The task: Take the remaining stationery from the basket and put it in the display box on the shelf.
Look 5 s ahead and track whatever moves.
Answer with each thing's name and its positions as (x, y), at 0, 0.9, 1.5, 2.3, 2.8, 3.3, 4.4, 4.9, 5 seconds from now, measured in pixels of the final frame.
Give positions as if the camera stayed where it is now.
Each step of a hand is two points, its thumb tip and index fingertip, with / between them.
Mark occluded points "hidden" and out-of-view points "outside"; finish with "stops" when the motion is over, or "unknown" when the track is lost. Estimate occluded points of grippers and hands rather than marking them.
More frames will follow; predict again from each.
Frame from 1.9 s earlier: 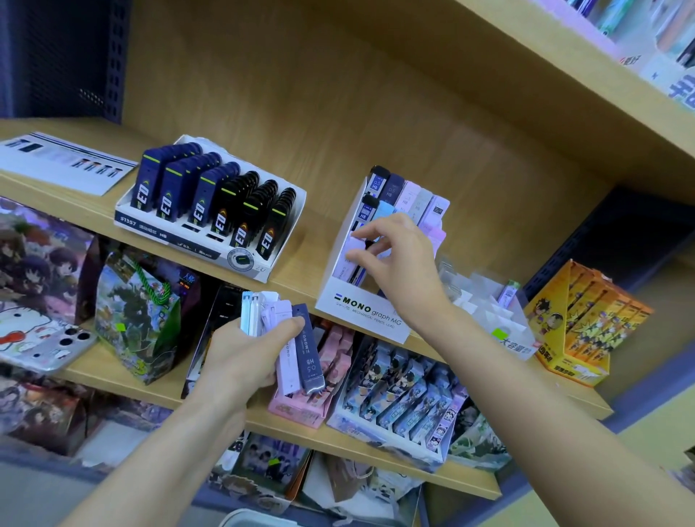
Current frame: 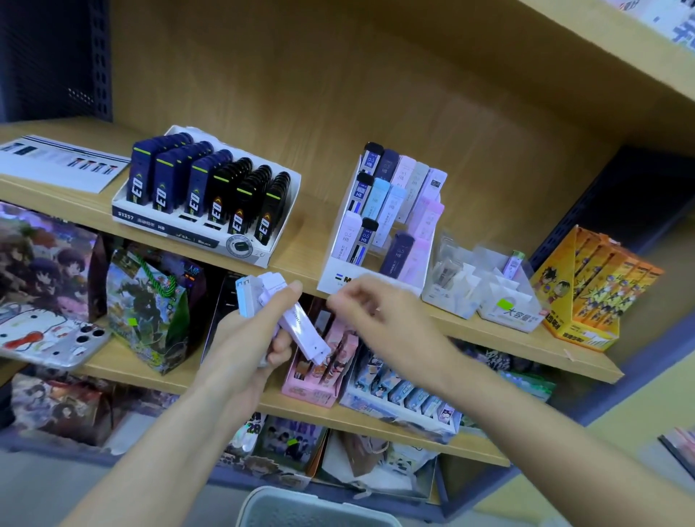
lavender pencil lead case: (303, 326) (350, 309) (383, 221) (347, 236) stops
lavender pencil lead case: hidden (307, 327) (297, 325) (301, 309) (338, 327) (406, 228) (383, 244) stops
lavender pencil lead case: hidden (282, 291) (276, 293) (264, 285) (290, 302) (301, 323) (317, 332) (346, 313) (349, 316)
pale grey pencil lead case: hidden hidden hidden hidden hidden hidden (291, 350) (291, 320) (295, 316)
light blue pencil lead case: (245, 299) (259, 300) (253, 299) (242, 289) (268, 303) (280, 308) stops
left hand: (297, 282)/(296, 306) (317, 299)/(307, 311) (311, 301)/(291, 324) (302, 287)/(297, 300) (321, 304)/(323, 317) (311, 299)/(310, 329) (323, 309)/(339, 313) (316, 311)/(321, 324) (318, 311)/(322, 320)
right hand: (333, 290)/(337, 300) (340, 306)/(327, 299) (398, 204)/(403, 204) (347, 254)/(339, 255) (320, 347)/(331, 334) (414, 208)/(409, 211) (327, 287)/(322, 304) (354, 325)/(344, 288) (355, 316)/(347, 291)

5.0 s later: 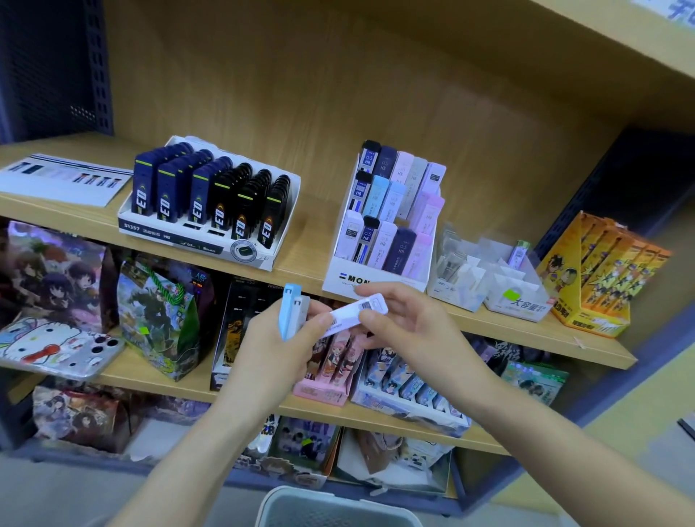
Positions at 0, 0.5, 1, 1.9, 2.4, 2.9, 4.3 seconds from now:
lavender pencil lead case: (354, 314) (408, 236) (381, 247) stops
pale grey pencil lead case: (301, 317) (303, 329) (308, 320) (444, 181) (432, 159) (418, 176) (432, 184)
light blue pencil lead case: (289, 312) (287, 309) (289, 320) (319, 315) (315, 311) (311, 309) (395, 303)
left hand: (324, 311)/(328, 320) (313, 309)/(312, 316) (311, 294)/(328, 313) (323, 316)/(318, 326) (323, 304)/(322, 318) (320, 300)/(322, 313) (375, 306)/(380, 311)
right hand: (360, 314)/(351, 290) (425, 224)/(419, 215) (383, 231)/(388, 213) (467, 168)/(469, 161) (456, 138)/(444, 135) (434, 149)/(427, 142) (403, 294)/(408, 298)

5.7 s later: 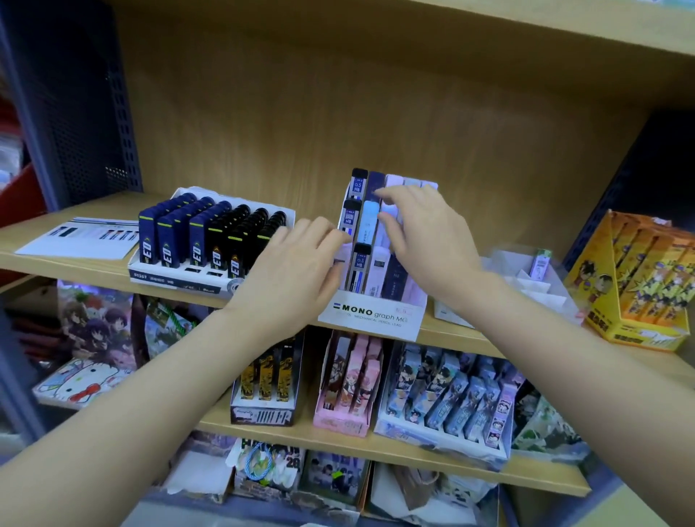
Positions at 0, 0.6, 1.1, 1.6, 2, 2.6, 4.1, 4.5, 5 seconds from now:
purple lead case with green cap: hidden hidden hidden hidden hidden hidden (464, 480) (584, 312) (547, 268)
purple lead case with green cap: hidden hidden hidden hidden hidden hidden (446, 493) (492, 415) (481, 387)
purple lead case with green cap: hidden hidden hidden hidden hidden hidden (427, 500) (469, 423) (461, 395)
bunch of purple lead cases: hidden outside outside outside outside outside (424, 522) (464, 437) (455, 405)
left hand: (337, 260)/(338, 245) outside outside outside outside outside (446, 487)/(445, 482) (486, 411)/(481, 416) (476, 380)/(474, 385)
right hand: (383, 206)/(379, 185) outside outside outside outside outside (456, 447)/(444, 460) (595, 279)/(603, 279) (553, 257)/(554, 246)

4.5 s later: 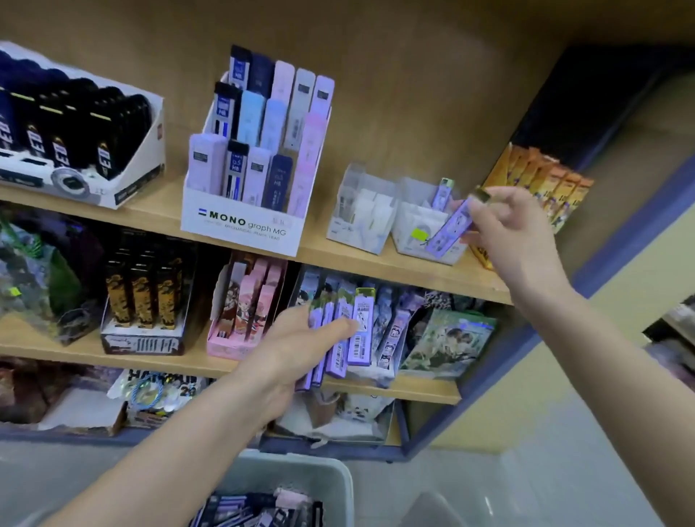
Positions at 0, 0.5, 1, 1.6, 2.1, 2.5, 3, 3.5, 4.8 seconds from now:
purple lead case with green cap: (455, 225) (446, 196) (443, 196) (443, 196) hidden hidden hidden hidden hidden
purple lead case with green cap: (362, 326) (359, 303) (360, 305) (414, 262) (449, 193) (444, 194) (444, 194) hidden hidden
purple lead case with green cap: (341, 335) (340, 310) (342, 313) (347, 325) (342, 316) (345, 311) (358, 317) (455, 186) (450, 195)
blue lead case with green cap: hidden hidden hidden hidden hidden hidden hidden (333, 336) (405, 246)
purple lead case with green cap: hidden hidden hidden hidden hidden hidden hidden (321, 342) (317, 315)
bunch of purple lead cases: (321, 342) (323, 315) (327, 318) (330, 332) (318, 325) (318, 319) (325, 324) hidden hidden
left hand: (357, 323)/(354, 329) (356, 296)/(355, 302) (357, 301)/(357, 307) (362, 307)/(362, 316) (354, 295)/(357, 309) (359, 289)/(353, 302) (366, 291)/(361, 311) (343, 312)/(349, 323) (333, 279)/(344, 285)
right hand: (472, 195)/(478, 194) (453, 186)/(456, 175) (467, 167)/(477, 154) (419, 234)/(419, 221) (453, 182)/(453, 173) (460, 164)/(466, 154) (367, 282)/(364, 278) (471, 163)/(472, 155) (425, 226)/(419, 226)

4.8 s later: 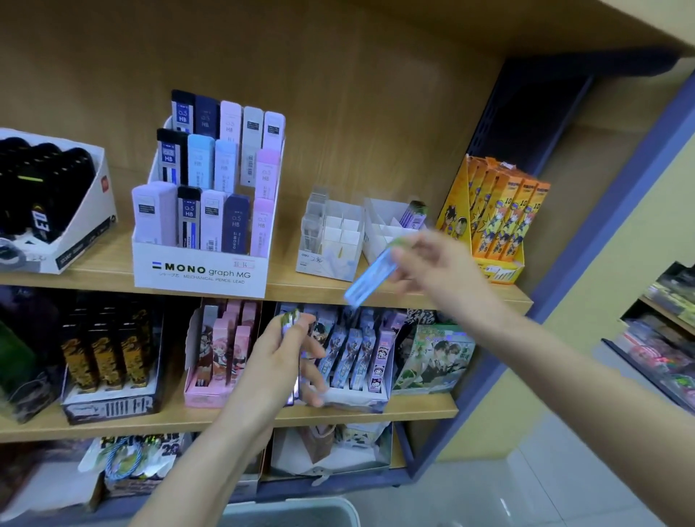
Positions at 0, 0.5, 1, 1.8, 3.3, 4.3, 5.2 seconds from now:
blue lead case with green cap: (375, 274) (425, 200) (413, 214) (418, 214) hidden hidden hidden
purple lead case with green cap: (293, 356) (301, 353) (309, 350) (338, 310) hidden (408, 213) (408, 213)
purple lead case with green cap: hidden hidden hidden (305, 319) (331, 303) (425, 207) (423, 226)
left hand: (306, 316)/(319, 320) (308, 321)/(305, 337) (310, 313)/(321, 331) (329, 299)/(331, 345) (323, 308)/(326, 319) (404, 268)/(419, 237) (391, 266)/(403, 244)
right hand: (393, 250)/(388, 250) (439, 181)/(435, 177) (418, 206)/(419, 195) (353, 281)/(353, 284) (403, 197)/(396, 200) (430, 187)/(425, 185) (440, 194)/(431, 191)

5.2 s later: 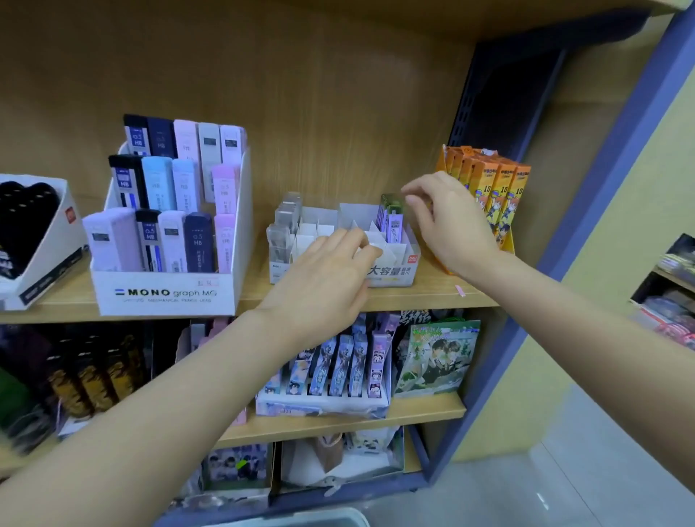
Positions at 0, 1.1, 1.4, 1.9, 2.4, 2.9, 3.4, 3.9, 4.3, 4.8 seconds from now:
grey lead cases with white caps: hidden hidden hidden hidden hidden hidden hidden outside outside (211, 520)
left hand: (364, 269)/(376, 245) outside outside outside outside outside outside outside outside outside
right hand: (412, 190)/(404, 187) outside outside outside outside outside outside outside outside outside

